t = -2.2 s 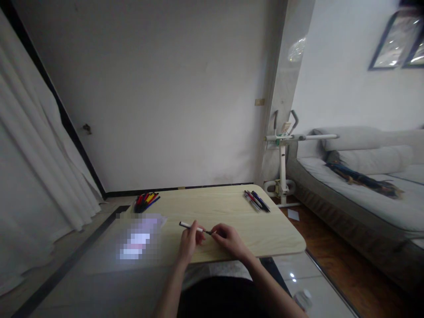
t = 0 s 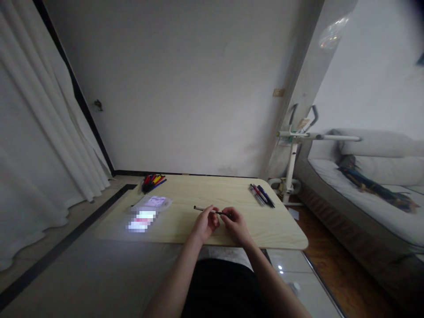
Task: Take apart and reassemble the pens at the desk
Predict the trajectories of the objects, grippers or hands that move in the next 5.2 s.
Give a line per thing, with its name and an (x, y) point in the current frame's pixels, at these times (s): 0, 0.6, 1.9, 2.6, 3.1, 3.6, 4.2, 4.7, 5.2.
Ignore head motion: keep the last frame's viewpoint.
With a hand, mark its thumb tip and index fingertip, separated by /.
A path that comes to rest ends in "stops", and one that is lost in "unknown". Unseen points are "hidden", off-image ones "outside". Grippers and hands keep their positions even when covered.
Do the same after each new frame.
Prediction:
left hand: (213, 207)/(217, 210) (209, 206)/(212, 208) stops
right hand: (222, 216)/(223, 214) (221, 218)/(221, 212) (222, 216)/(222, 213) (219, 212)/(218, 209) (218, 211)/(216, 207) (220, 211)/(218, 207) (223, 210)/(221, 207) (225, 209)/(223, 207) (227, 208)/(225, 206)

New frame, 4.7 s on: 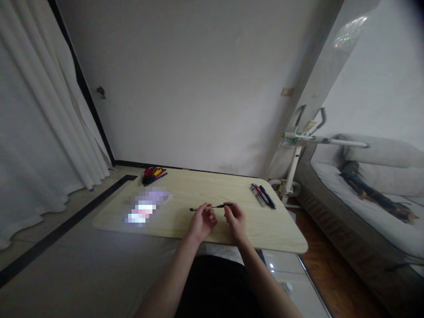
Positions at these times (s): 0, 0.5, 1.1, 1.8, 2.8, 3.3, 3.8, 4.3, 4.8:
right hand: (227, 207)/(224, 205) (229, 206)/(227, 204) (233, 206)/(230, 204) (236, 206)/(233, 204) (232, 207)/(233, 204) (231, 209)/(229, 209) stops

